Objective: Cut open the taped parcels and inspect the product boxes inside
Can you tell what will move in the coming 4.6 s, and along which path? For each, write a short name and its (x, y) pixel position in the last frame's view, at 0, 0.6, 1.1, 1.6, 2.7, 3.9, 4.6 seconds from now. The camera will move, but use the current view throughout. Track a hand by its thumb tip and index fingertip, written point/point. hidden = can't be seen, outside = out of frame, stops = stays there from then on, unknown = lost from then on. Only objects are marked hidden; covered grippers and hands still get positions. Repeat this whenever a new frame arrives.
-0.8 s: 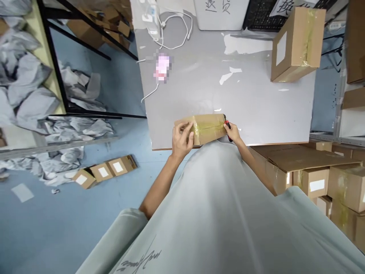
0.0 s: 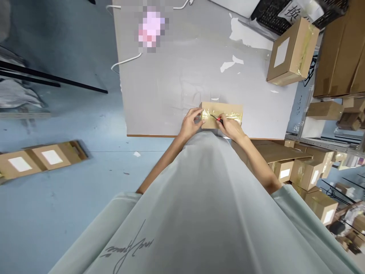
small taped cardboard parcel: (221, 116) (221, 116) (222, 116) (222, 116) (208, 116) (225, 116) (225, 118)
red and black utility knife: (219, 119) (211, 117) (228, 118) (231, 120) (247, 121) (243, 118) (218, 127)
left hand: (206, 120)/(203, 109) (204, 121)/(205, 109) (205, 121)/(204, 110) (204, 121)/(203, 111) (188, 111)/(184, 104) (212, 120)/(214, 101) (212, 108)/(213, 106)
right hand: (218, 121)/(219, 120) (210, 118)/(213, 117) (206, 119)/(205, 116) (214, 120)/(210, 120) (245, 115)/(241, 121) (238, 116)/(240, 115) (216, 128)/(215, 124)

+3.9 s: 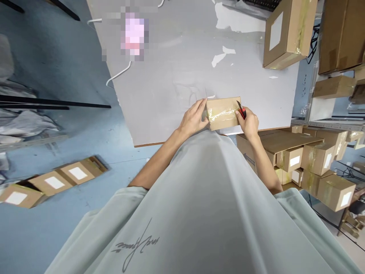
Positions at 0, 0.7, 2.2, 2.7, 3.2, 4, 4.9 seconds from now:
small taped cardboard parcel: (224, 113) (223, 115) (225, 118) (225, 120) (226, 118) (225, 113) (224, 113)
red and black utility knife: (242, 112) (218, 125) (211, 124) (210, 128) (224, 125) (244, 120) (242, 114)
left hand: (210, 119)/(209, 99) (208, 107)/(209, 104) (206, 110)/(212, 108) (207, 111)/(211, 110) (208, 109)/(210, 108) (240, 121)/(239, 116) (238, 129)/(241, 115)
right hand: (237, 110)/(239, 108) (215, 127)/(214, 123) (212, 130)/(212, 130) (215, 133)/(212, 134) unknown

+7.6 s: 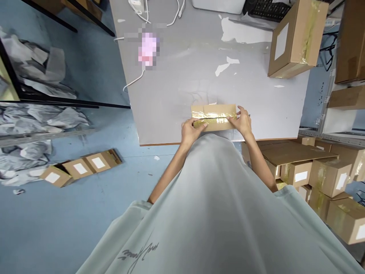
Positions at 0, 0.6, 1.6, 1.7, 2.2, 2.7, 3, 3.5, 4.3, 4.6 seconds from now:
white packing wrap: hidden (213, 119) (213, 119) (213, 119) (213, 119) (213, 120) (194, 115) (144, 116) (151, 121) (151, 121)
right hand: (228, 115)/(235, 108) (224, 121)/(224, 111) (219, 128)/(219, 120) (224, 131)/(226, 121) (229, 131)/(235, 115) (219, 120)/(217, 114) (207, 119)/(203, 114) (165, 121)/(160, 116) (225, 115)/(224, 110) (224, 115)/(221, 111)

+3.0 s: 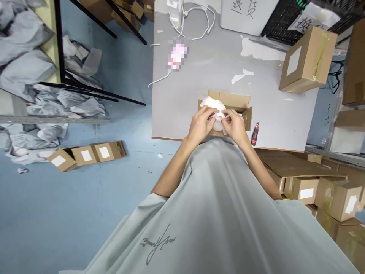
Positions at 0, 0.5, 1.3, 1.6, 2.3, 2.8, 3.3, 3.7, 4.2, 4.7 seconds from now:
white packing wrap: (214, 108) (164, 108) (171, 110) stops
green and pink product box: hidden (224, 117) (228, 118) (226, 117) (241, 84) (243, 77) (241, 68) (242, 70) (237, 74) (236, 87)
left hand: (213, 117)/(218, 112) (174, 114)/(178, 109) (220, 119)/(224, 113) (218, 120)/(223, 114) (234, 104)/(231, 82) (224, 84)/(233, 80) (220, 87)/(223, 82) (219, 91)/(218, 81) (209, 90)/(221, 87) (219, 95)/(218, 74)
right hand: (221, 118)/(218, 113) (182, 116)/(178, 112) (237, 118)/(236, 114) (235, 118)/(232, 115) (260, 84)/(267, 55) (276, 49)/(280, 6) (284, 39)/(288, 6) (270, 46)/(275, 26) (278, 48)/(279, 26) (266, 57)/(258, 64)

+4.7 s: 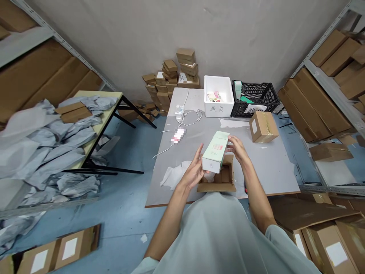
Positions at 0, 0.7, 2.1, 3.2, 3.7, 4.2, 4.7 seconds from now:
green and pink product box: (216, 151) (209, 146) (213, 147) (215, 146) (213, 146) (217, 146) (220, 143)
left hand: (205, 159)/(204, 146) (210, 141)/(203, 129) (203, 132)/(204, 127) (202, 135)/(204, 130) (212, 138)/(203, 130) (204, 135)/(205, 131) (214, 147)/(212, 143)
right hand: (227, 135)/(226, 137) (215, 160)/(215, 150) (222, 161)/(217, 157) (225, 162)/(221, 160) (217, 163)/(225, 148) (227, 160)/(222, 158) (225, 157)/(224, 151)

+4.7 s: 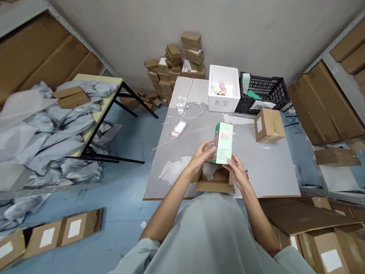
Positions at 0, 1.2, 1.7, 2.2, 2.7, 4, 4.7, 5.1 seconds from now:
small taped cardboard parcel: (216, 178) (216, 178) (216, 178) (217, 171) (218, 172) (218, 171) (113, 209) outside
white packing wrap: (173, 170) (173, 170) (173, 170) (183, 169) (190, 170) (213, 169) stops
green and pink product box: (224, 143) (257, 85) hidden hidden hidden hidden hidden hidden
left hand: (217, 147)/(215, 141) (248, 95)/(245, 90) (197, 147)/(194, 145) (183, 171)/(171, 165) (185, 174)/(186, 169) (200, 177)/(199, 175) (55, 273)/(84, 252) outside
right hand: (227, 159)/(227, 152) (256, 96)/(254, 98) (241, 144)/(236, 146) (235, 170)/(237, 167) (229, 177)/(235, 171) (228, 178)/(231, 170) (123, 217)/(133, 201) outside

